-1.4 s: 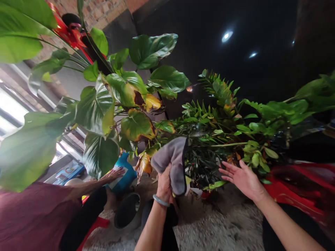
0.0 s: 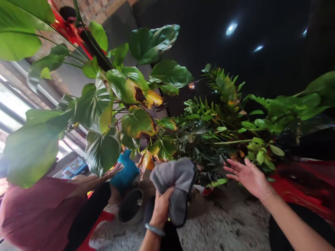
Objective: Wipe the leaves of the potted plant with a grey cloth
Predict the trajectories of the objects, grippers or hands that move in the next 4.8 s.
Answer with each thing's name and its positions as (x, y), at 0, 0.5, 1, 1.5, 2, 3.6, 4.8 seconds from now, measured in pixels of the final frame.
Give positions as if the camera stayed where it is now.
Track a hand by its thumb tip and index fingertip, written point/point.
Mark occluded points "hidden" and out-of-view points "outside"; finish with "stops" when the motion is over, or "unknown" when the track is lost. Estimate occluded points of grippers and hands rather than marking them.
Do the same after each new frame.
grey cloth: (176, 185) (186, 181) (196, 188) (218, 186) (221, 188) (220, 186) (218, 185)
left hand: (175, 184)/(170, 181) (182, 181)/(178, 177) (194, 184)/(190, 179) (213, 178)/(205, 169) (216, 180)/(211, 173) (215, 183)/(208, 176) (214, 179)/(207, 170)

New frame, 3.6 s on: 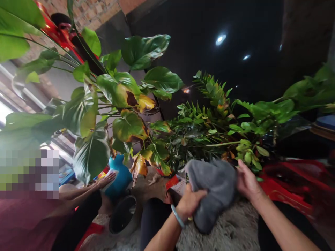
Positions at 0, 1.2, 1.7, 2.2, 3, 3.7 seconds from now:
grey cloth: (212, 188) (210, 187) (217, 193) (207, 199) (151, 165) hidden
left hand: (207, 185)/(200, 179) (205, 181)/(199, 173) (213, 188)/(207, 182) (201, 197)/(196, 192) (153, 169)/(149, 166) unknown

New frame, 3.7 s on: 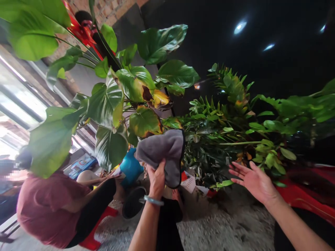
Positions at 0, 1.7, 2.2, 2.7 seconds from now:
grey cloth: hidden (177, 148) (194, 153) (219, 166)

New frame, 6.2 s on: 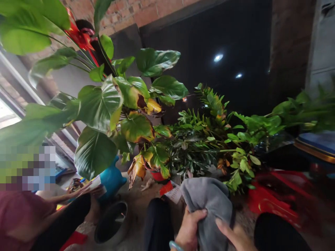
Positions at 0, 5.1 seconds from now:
grey cloth: (209, 209) (194, 178)
right hand: (214, 214)/(213, 215) (190, 175)/(192, 175)

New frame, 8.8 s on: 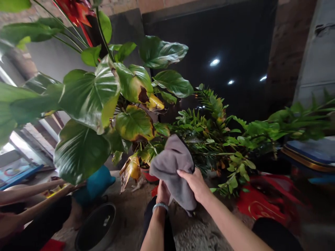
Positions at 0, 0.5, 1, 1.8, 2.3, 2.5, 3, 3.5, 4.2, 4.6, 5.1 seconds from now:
grey cloth: (174, 169) (179, 157) (182, 162) (214, 187) (212, 178) (215, 192) (221, 199) (217, 191) (219, 194) (212, 193) (209, 167)
right hand: (177, 173)/(179, 171) (182, 162)/(186, 160) (187, 166)/(189, 162) (211, 171)/(212, 173) (212, 166)/(212, 167) (215, 176)/(214, 179) (218, 181)/(219, 184) (215, 173)/(218, 175) (220, 179)/(221, 183) (211, 176)/(213, 179) (210, 160)/(212, 160)

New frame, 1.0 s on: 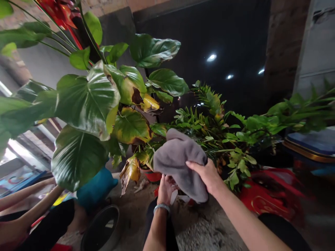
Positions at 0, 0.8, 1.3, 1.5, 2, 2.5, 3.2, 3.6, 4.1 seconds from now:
grey cloth: (181, 162) (214, 185) (212, 176) (216, 190) (222, 197) (217, 189) (219, 192) (212, 192) (209, 165)
right hand: (186, 166)/(188, 161) (211, 169)/(212, 171) (212, 164)/(212, 165) (215, 174)/(214, 177) (219, 179)/(219, 182) (215, 171)/(218, 173) (220, 177)/(221, 181) (211, 175)/(213, 177) (209, 158)/(212, 158)

